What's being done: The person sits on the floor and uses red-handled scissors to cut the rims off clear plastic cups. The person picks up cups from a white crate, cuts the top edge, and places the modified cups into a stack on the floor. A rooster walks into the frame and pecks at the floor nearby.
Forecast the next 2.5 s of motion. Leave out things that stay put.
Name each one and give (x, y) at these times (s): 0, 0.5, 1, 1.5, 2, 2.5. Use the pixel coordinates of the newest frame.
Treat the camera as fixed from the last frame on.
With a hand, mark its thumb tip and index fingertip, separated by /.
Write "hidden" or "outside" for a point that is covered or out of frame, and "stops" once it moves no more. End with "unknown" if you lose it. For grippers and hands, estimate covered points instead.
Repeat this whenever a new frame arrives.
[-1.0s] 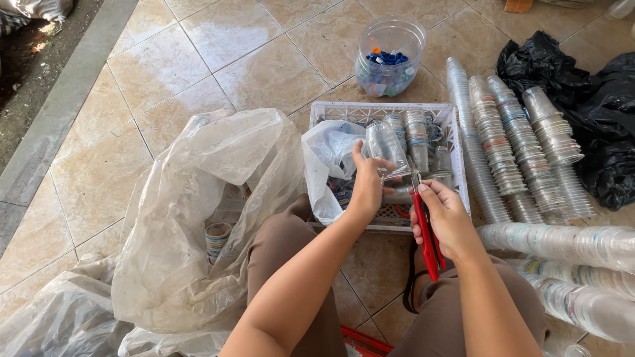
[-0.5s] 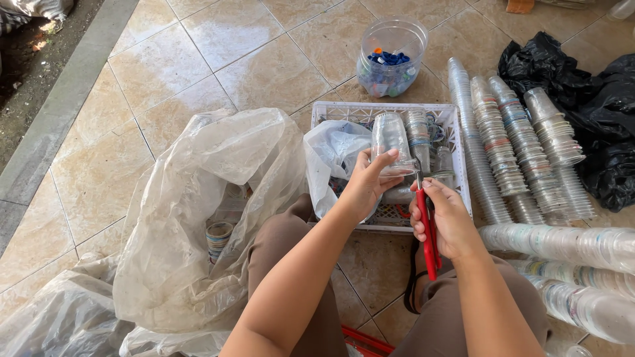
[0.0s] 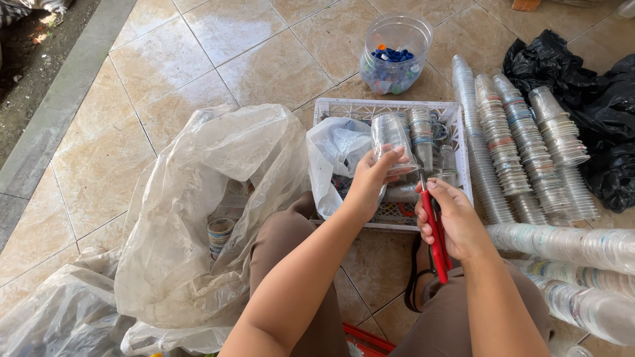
red-handled scissors: (432, 226) (430, 225) (427, 227) (422, 224) (417, 224) (417, 225)
left hand: (400, 148)/(392, 147) (404, 155)/(382, 149) (402, 154)/(377, 146) (402, 145)/(378, 140) (402, 148)/(371, 139) (403, 148)/(372, 139)
right hand: (430, 184)/(419, 188) (427, 185)/(417, 189) (426, 187)/(415, 191) (423, 185)/(413, 190) (418, 185)/(407, 190) (417, 185)/(406, 190)

